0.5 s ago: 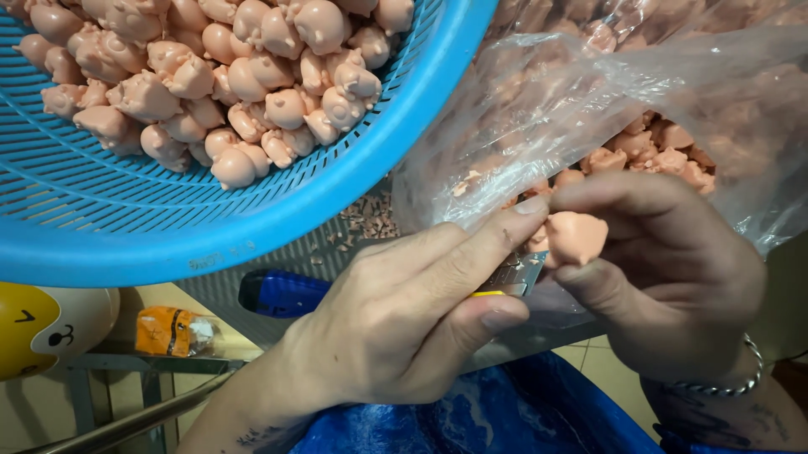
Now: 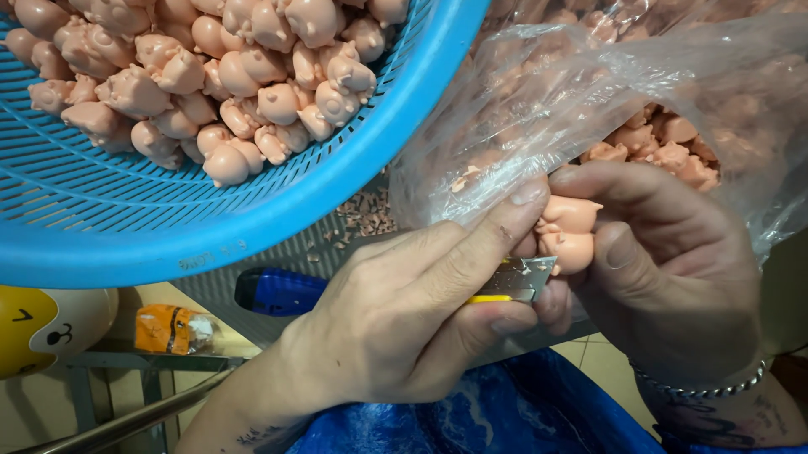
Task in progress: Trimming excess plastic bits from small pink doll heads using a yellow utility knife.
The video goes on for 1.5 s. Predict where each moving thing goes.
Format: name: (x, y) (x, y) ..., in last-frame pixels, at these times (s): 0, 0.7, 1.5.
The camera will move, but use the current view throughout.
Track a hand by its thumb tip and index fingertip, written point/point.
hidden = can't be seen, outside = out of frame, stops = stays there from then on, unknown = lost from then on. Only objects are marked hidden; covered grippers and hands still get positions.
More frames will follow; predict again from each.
small pink plastic doll head: (567, 233) (563, 238) (556, 245)
right hand: (611, 243)/(569, 181) (605, 250)/(565, 193) (583, 264)/(567, 196)

